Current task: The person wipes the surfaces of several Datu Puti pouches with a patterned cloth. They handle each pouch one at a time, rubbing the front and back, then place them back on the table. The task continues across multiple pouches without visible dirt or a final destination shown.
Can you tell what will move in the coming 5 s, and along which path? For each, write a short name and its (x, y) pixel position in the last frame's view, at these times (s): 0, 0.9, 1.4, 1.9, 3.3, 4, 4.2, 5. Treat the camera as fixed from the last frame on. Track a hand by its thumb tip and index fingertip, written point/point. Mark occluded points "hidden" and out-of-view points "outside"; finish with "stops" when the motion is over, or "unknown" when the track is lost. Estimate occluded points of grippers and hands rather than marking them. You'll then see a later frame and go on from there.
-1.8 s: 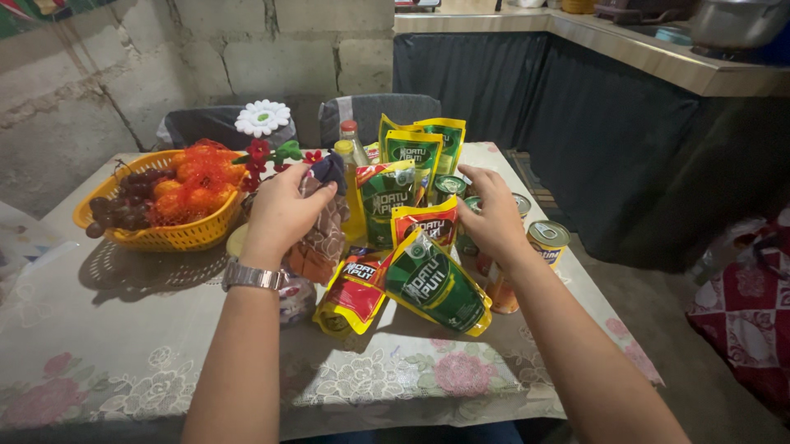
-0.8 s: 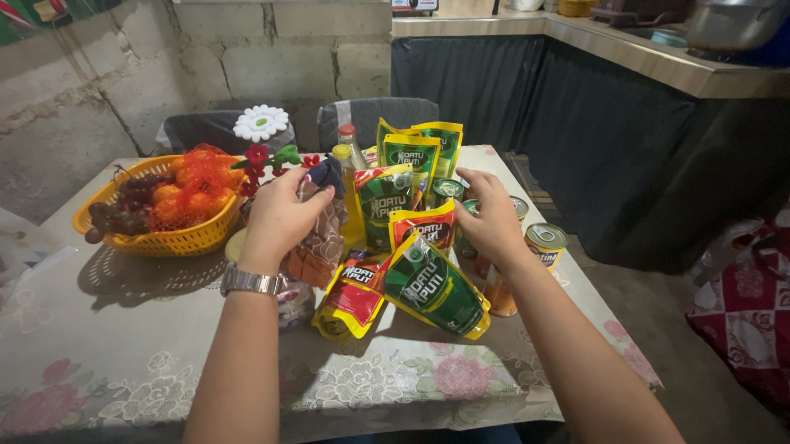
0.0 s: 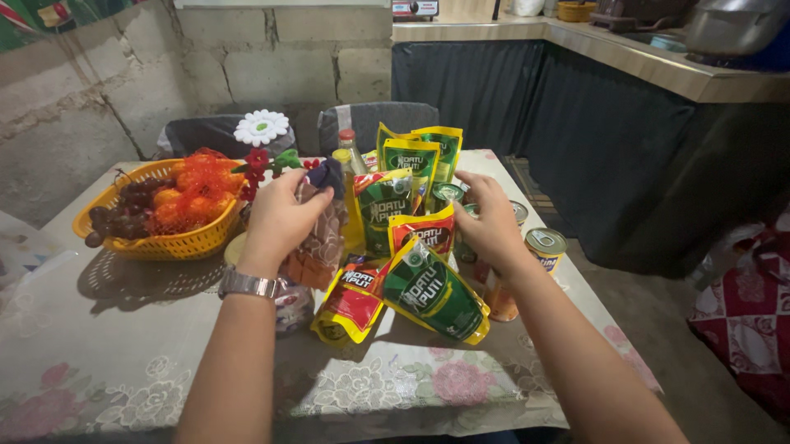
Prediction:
patterned multicolor cloth: (317, 233) (403, 208) (490, 154) (507, 172) (368, 210) (355, 228) (350, 211) (369, 170)
green Datu Puti vinegar pouch: (433, 294) (433, 294) (433, 294) (433, 294) (355, 272) (383, 194) (386, 176) hidden
left hand: (331, 191)/(315, 183) (397, 188)/(384, 163) (318, 239)/(266, 190) (397, 293)/(375, 284) (336, 186)/(368, 176) (322, 170)/(364, 187) (297, 177)/(359, 179) (331, 155)/(385, 145)
right hand: (453, 204)/(457, 172) (421, 198)/(426, 173) (527, 155)/(528, 139) (527, 156)/(532, 144) (356, 248)/(359, 195) (339, 285)/(342, 221) (335, 259)/(340, 199) (342, 215)/(353, 157)

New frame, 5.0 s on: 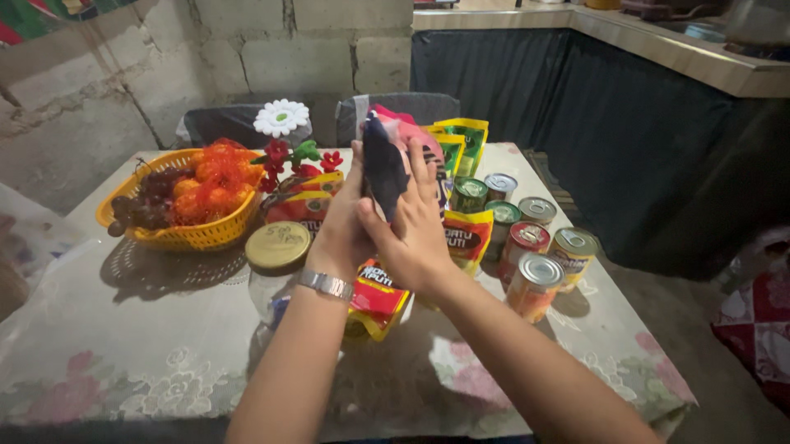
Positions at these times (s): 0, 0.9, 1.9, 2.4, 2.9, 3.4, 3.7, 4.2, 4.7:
patterned multicolor cloth: (393, 160) (390, 149) (416, 170) (550, 132) (411, 289) (520, 189) (454, 214) (462, 290) (448, 324)
green Datu Puti vinegar pouch: hidden (401, 261) (412, 271) (412, 242) (399, 212) (428, 248) (415, 249) (415, 226) (414, 211)
left hand: (353, 145)/(408, 135) (365, 148)/(403, 151) (383, 169)/(424, 164) (365, 158)/(426, 156) (346, 139)/(395, 130) (389, 162)/(445, 170) (387, 164)/(436, 165) (358, 144)/(419, 134) (337, 151)/(390, 127)
right hand: (364, 205)/(376, 147) (371, 198)/(392, 152) (395, 206)/(405, 165) (495, 162)/(522, 148) (401, 335)/(406, 290) (526, 205)/(498, 179) (424, 259)/(437, 208) (435, 290)/(432, 257) (446, 293)/(431, 287)

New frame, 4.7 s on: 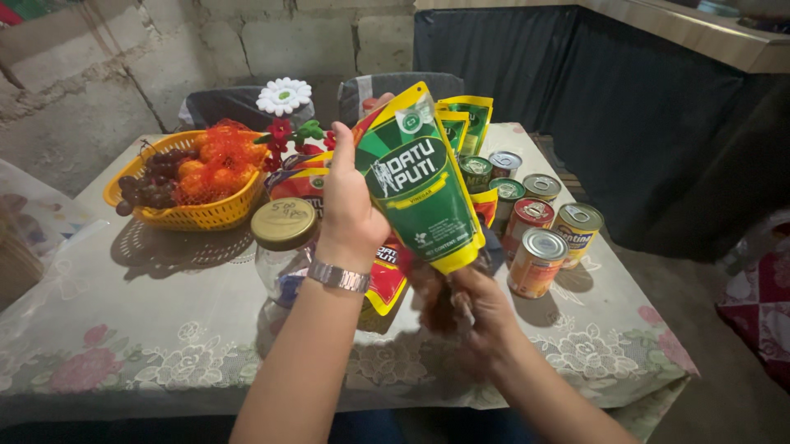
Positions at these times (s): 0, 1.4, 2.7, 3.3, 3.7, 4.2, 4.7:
patterned multicolor cloth: (451, 296) (417, 274) (508, 108) (409, 266) (416, 255) (403, 239) (420, 233)
green Datu Puti vinegar pouch: (417, 181) (404, 160) (421, 183) (379, 161) (178, 89) (192, 228) (198, 225)
left hand: (339, 121)/(392, 96) (327, 101)/(376, 76) (363, 105)/(417, 99) (318, 82)/(377, 71) outside (133, 170)/(190, 173) (181, 186)/(171, 172)
right hand: (448, 265)/(433, 260) (421, 244)/(407, 240) (485, 141)/(476, 112) (414, 302)/(403, 255) (446, 220)/(419, 228) (436, 201)/(399, 207) (456, 194)/(419, 203)

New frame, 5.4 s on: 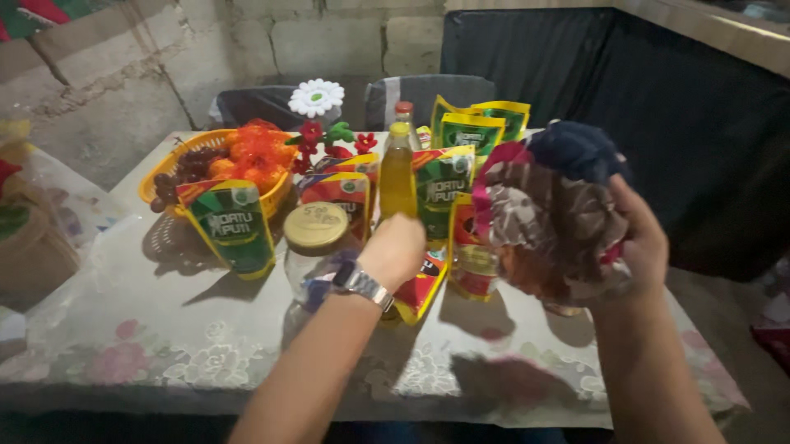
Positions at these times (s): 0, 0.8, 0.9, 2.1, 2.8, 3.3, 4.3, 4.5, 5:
patterned multicolor cloth: (551, 212) (525, 210) (527, 215) (433, 176) (475, 124) (501, 111) (452, 217) (451, 208) (487, 91)
red Datu Puti soy sauce pouch: (421, 286) (420, 284) (420, 283) (427, 244) (462, 228) (458, 207) (457, 163) (460, 155) (461, 206)
left hand: (411, 243)/(411, 245) (415, 232)/(401, 236) (417, 232)/(403, 235) (390, 143)/(423, 132) (416, 132)/(460, 124) (408, 112)/(458, 104) (393, 102)/(442, 90) (398, 94)/(449, 80) (416, 108)/(451, 99)
right hand: (614, 180)/(562, 164) (578, 173)/(530, 167) (579, 177)/(531, 171) (458, 223)/(449, 170) (471, 139)/(480, 93) (491, 153)/(497, 108) (425, 279)/(417, 225) (427, 272)/(424, 219) (465, 138)/(480, 77)

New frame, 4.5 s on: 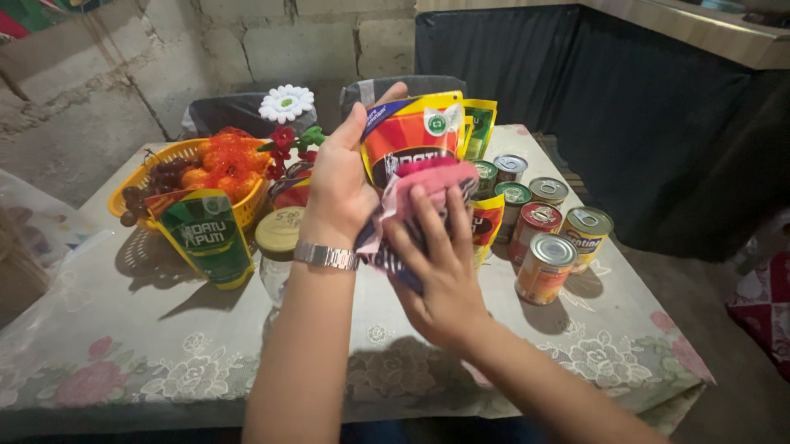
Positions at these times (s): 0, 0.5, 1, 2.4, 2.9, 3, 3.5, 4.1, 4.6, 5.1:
patterned multicolor cloth: (413, 210) (439, 95) (434, 136) (426, 181) (446, 125) (447, 105) (467, 149) (417, 279) (442, 250) (426, 232)
red Datu Puti soy sauce pouch: (413, 158) (416, 208) (415, 218) (415, 152) (420, 221) (423, 214) (405, 178) (403, 170) (412, 151) (366, 170)
left hand: (357, 101)/(406, 85) (375, 114)/(409, 104) (377, 114)/(416, 106) (363, 104)/(407, 87) (392, 112)/(431, 106) (396, 113)/(434, 109) (339, 87)/(392, 68) (333, 86)/(383, 64) (375, 98)/(340, 94) (328, 106)/(362, 104)
right hand: (394, 274)/(387, 222) (422, 142)/(431, 82) (413, 191)/(413, 128) (394, 251)/(393, 192) (416, 178)/(423, 119) (430, 152)/(438, 92) (448, 161)/(468, 127) (428, 238)/(425, 216) (418, 227)/(436, 175) (388, 257)/(413, 192)

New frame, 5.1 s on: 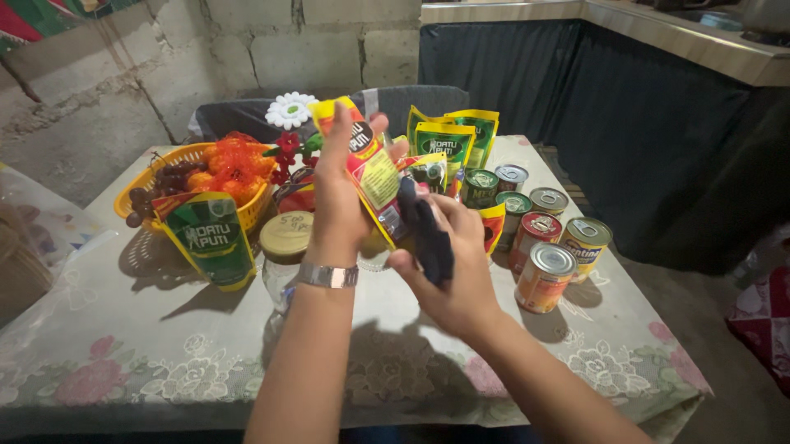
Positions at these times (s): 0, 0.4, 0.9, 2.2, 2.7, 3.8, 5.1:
patterned multicolor cloth: (427, 234) (390, 195) (385, 169) (432, 63) (386, 111) (428, 163) (440, 286)
red Datu Puti soy sauce pouch: (368, 173) (380, 155) (398, 196) (385, 185) (392, 205) (366, 149) (400, 166)
left hand: (332, 109)/(365, 108) (340, 126)/(404, 108) (334, 122)/(401, 106) (337, 121)/(387, 107) (349, 125)/(388, 119) (289, 103)/(341, 67) (356, 98)/(383, 85)
right hand: (389, 258)/(415, 195) (371, 207)/(387, 136) (365, 198)/(384, 127) (411, 68)/(423, 44) (371, 119)/(384, 79) (417, 154)/(399, 167) (429, 215)/(396, 223)

